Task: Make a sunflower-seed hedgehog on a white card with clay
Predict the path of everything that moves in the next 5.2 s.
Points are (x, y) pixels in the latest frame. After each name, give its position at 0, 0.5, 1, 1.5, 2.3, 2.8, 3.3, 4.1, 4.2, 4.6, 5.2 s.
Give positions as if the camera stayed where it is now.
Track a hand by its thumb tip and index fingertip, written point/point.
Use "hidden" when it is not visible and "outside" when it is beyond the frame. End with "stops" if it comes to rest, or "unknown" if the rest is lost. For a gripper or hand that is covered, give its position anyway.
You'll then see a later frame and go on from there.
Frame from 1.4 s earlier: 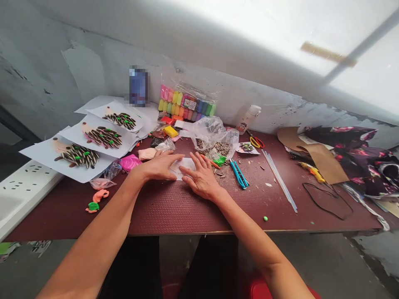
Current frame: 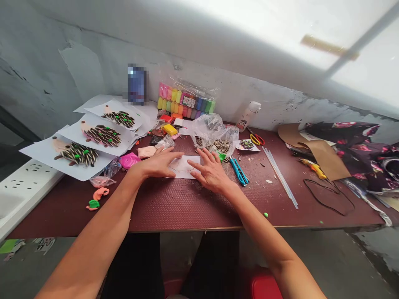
right hand: (190, 173)/(186, 162) (189, 177)/(185, 171) (185, 181)/(180, 173) (186, 181)/(181, 174) (192, 176)/(188, 170) (193, 178)/(190, 173) (194, 175)/(192, 172) (189, 179)/(184, 168) (187, 180)/(182, 170) (184, 181)/(179, 172) (180, 175)/(178, 168)

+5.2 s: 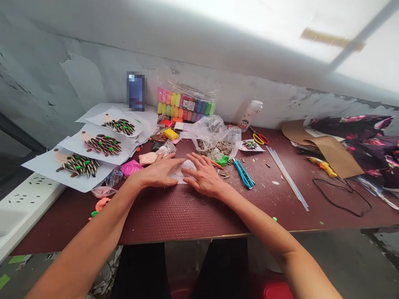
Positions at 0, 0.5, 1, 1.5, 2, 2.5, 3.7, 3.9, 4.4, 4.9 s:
left hand: (175, 181)/(185, 163) (175, 181)/(185, 159) (176, 181)/(184, 159) (176, 180)/(184, 159) (176, 180)/(183, 159) (176, 180)/(184, 159) (176, 180)/(184, 160) (176, 180)/(184, 160) (176, 180)/(184, 160) (169, 147)/(174, 143)
right hand: (183, 179)/(182, 172) (190, 173)/(189, 165) (189, 174)/(187, 167) (192, 170)/(190, 163) (195, 170)/(193, 166) (201, 167)/(195, 163) (194, 183)/(195, 169) (191, 189)/(192, 174) (188, 187)/(189, 172) (201, 169)/(202, 177)

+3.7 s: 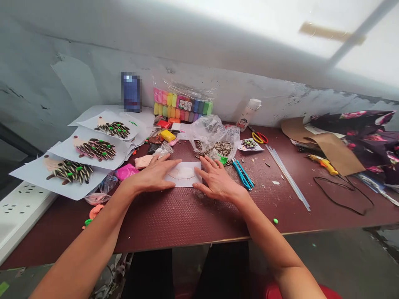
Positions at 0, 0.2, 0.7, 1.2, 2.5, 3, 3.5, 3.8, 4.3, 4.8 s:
left hand: (173, 183)/(181, 162) (173, 184)/(181, 162) (174, 183)/(181, 162) (165, 150)/(170, 145) (158, 146)/(163, 141) (159, 154)/(164, 144) (159, 150)/(162, 144) (157, 149)/(161, 134) (164, 155)/(171, 156) (160, 152)/(168, 149)
right hand: (192, 185)/(193, 171) (189, 193)/(190, 177) (186, 191)/(186, 175) (198, 172)/(199, 180) (207, 159)/(205, 166) (204, 163)/(202, 166) (202, 165)/(203, 170) (207, 162)/(203, 164) (208, 159)/(209, 166) (205, 161)/(208, 169)

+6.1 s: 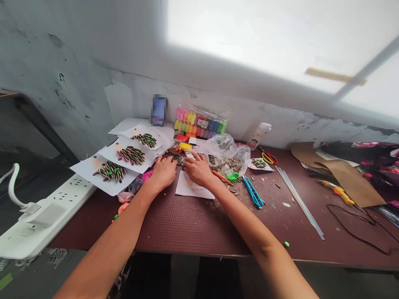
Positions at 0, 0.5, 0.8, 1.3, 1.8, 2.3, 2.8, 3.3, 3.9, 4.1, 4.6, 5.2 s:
small clear bag of brown clay: (175, 149) (175, 149) (175, 149) (175, 148) (177, 149) (191, 164) (195, 169) (193, 171) stops
small plastic bag of white clay: (189, 155) hidden hidden hidden hidden (196, 159) stops
left hand: (172, 167)/(175, 165) (173, 166)/(176, 166) (173, 167)/(176, 168) (174, 167)/(176, 167) (177, 165)/(180, 163) (196, 165)/(193, 164) (196, 170)/(194, 167) (195, 170)/(194, 170) (194, 168)/(189, 169) (194, 167)/(189, 169) stops
right hand: (184, 167)/(182, 168) (183, 158)/(177, 156) (177, 157)/(172, 153) (176, 149)/(174, 148) (179, 145)/(177, 141) (196, 163)/(200, 162) (201, 165)/(202, 170) (197, 171)/(199, 173) (199, 169)/(199, 170) (197, 170)/(198, 170) (195, 170)/(194, 171) (195, 171)/(192, 172)

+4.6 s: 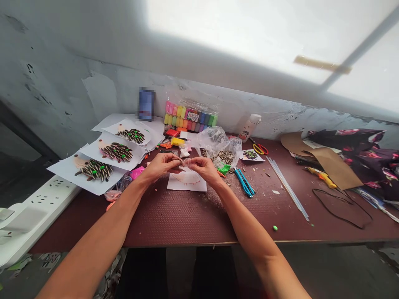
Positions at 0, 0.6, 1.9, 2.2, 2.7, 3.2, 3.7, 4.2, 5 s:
left hand: (186, 162)/(182, 164) (187, 163)/(180, 165) (187, 161)/(183, 163) (189, 165)/(185, 165) (184, 162)/(180, 162) (182, 158)/(178, 156) (187, 168)/(183, 165) stops
right hand: (187, 164)/(185, 165) (187, 164)/(184, 166) (184, 163)/(185, 167) (181, 165)/(184, 168) (184, 163)/(184, 165) (190, 166)/(191, 167) (192, 165)/(199, 164) (188, 168)/(193, 167) (194, 162)/(196, 170)

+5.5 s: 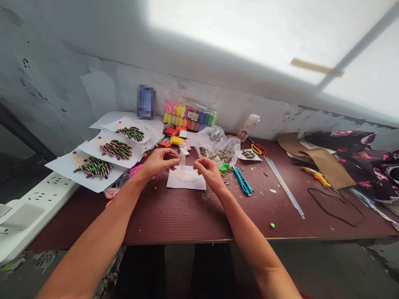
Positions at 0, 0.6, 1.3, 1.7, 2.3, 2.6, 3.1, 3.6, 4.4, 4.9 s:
small clear bag of brown clay: (180, 159) (180, 164) (180, 164) (180, 163) (179, 164) (180, 163) (169, 167) (160, 186) stops
left hand: (184, 160)/(179, 160) (185, 162)/(180, 162) (186, 162)/(180, 161) (185, 162)/(180, 161) (185, 162)/(180, 162) (186, 162)/(180, 162) (182, 149)/(180, 164) (182, 162)/(183, 163) (189, 168)/(188, 167) (192, 166)/(184, 176)
right hand: (193, 161)/(195, 167) (192, 163)/(193, 168) (189, 168)/(194, 168) (192, 164)/(191, 164) (191, 161)/(192, 172) (190, 164)/(192, 172) (188, 168)/(190, 169) (188, 168)/(187, 169) (188, 166)/(186, 165) (185, 167)/(190, 167)

